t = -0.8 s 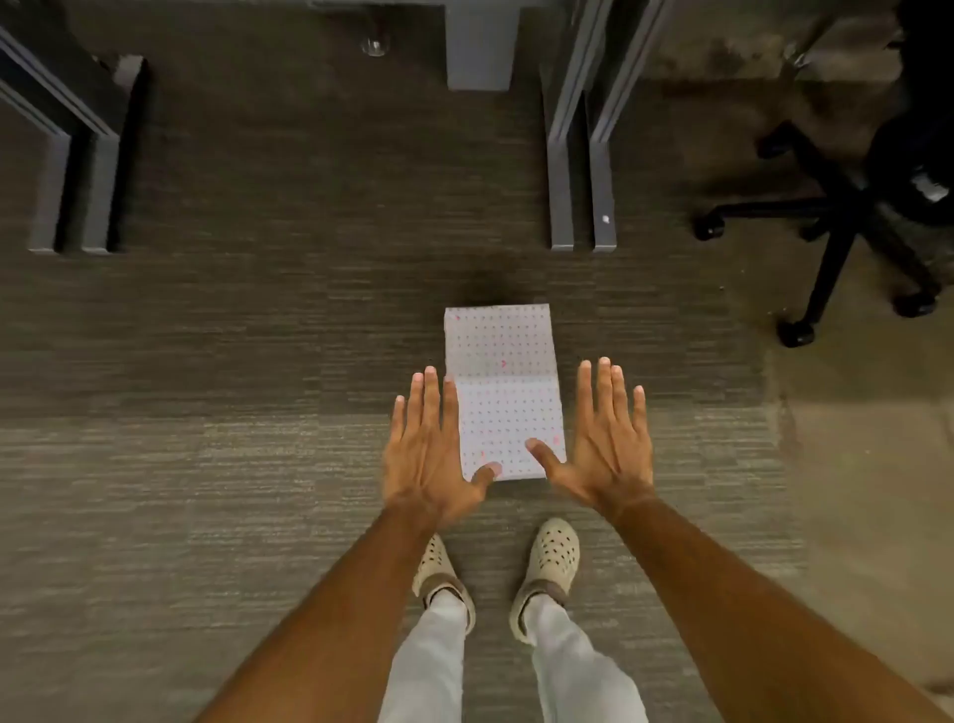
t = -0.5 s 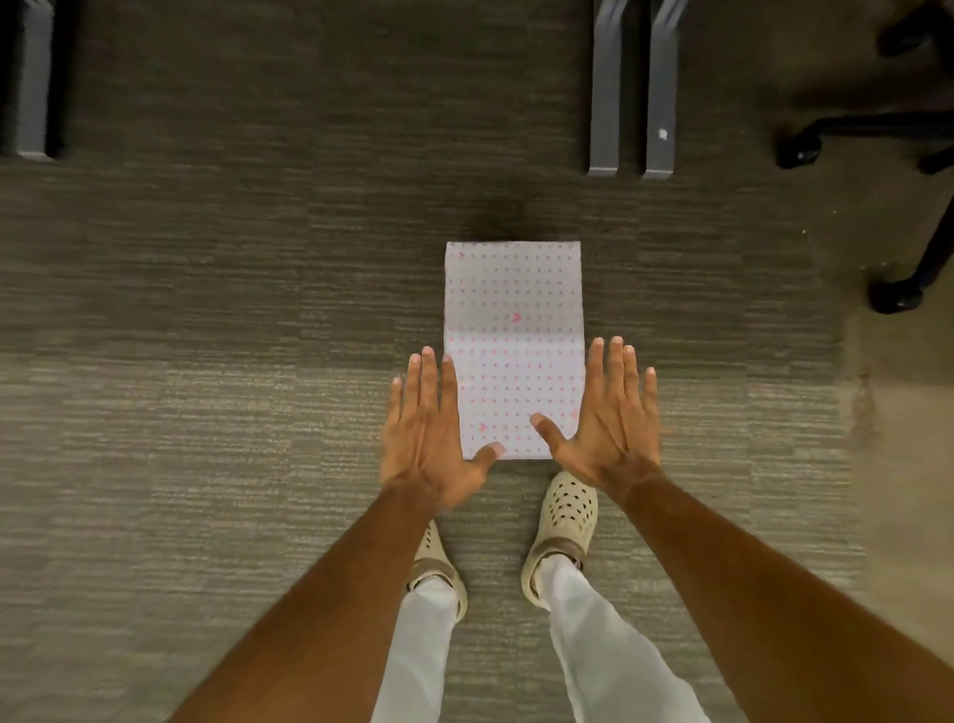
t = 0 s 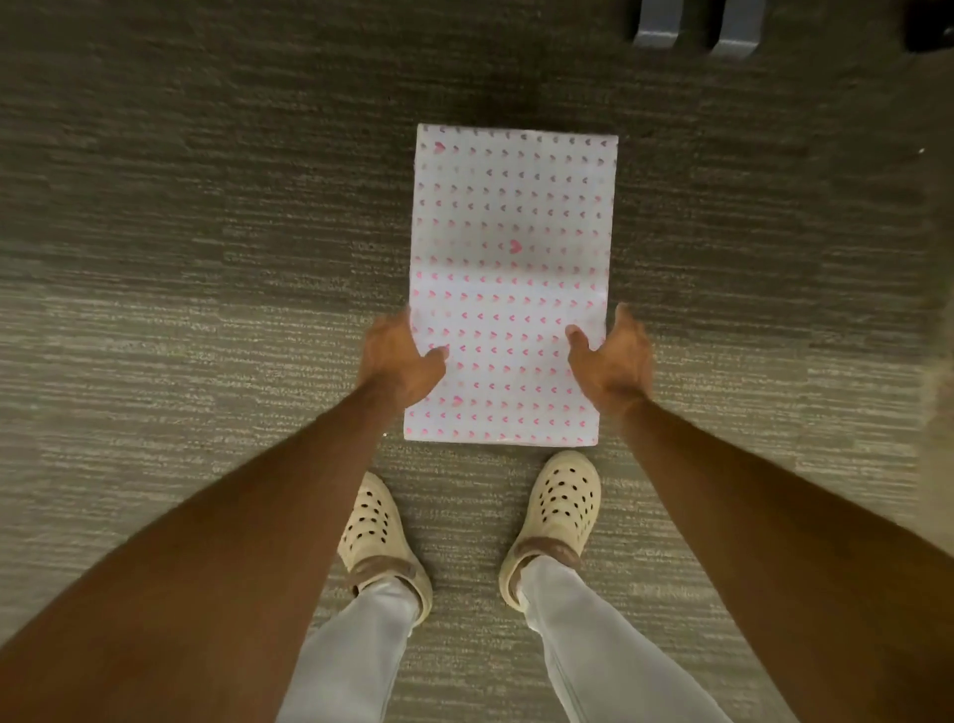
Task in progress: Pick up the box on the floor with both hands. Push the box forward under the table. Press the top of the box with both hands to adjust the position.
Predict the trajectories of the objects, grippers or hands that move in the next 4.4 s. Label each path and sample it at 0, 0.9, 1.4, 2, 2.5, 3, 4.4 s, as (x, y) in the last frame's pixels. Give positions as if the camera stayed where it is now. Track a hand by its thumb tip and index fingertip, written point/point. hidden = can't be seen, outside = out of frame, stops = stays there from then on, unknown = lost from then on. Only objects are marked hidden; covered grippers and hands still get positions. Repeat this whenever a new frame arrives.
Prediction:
white box with pink hearts: (510, 289) (513, 277) (487, 145) outside outside outside outside
left hand: (445, 347)/(411, 315) (427, 293)/(421, 282) (389, 164)/(389, 159) outside/(334, 1) unknown
right hand: (568, 325)/(622, 305) (579, 296)/(590, 298) (571, 162)/(579, 168) outside/(540, 16) outside outside outside

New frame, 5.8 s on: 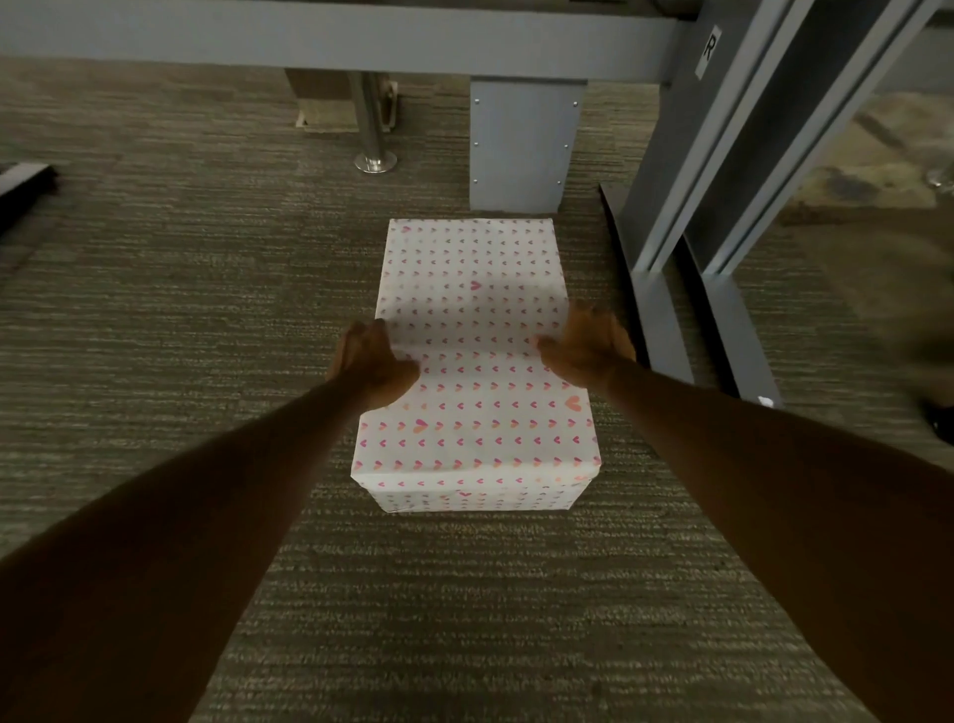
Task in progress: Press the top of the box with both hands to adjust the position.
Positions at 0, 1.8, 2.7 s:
white box with pink hearts: (475, 343) (587, 311) (597, 310)
left hand: (412, 363)/(385, 321) (502, 320)/(497, 312) (578, 394)/(541, 298)
right hand: (537, 336)/(563, 316) (643, 310)/(656, 304) (607, 376)/(661, 303)

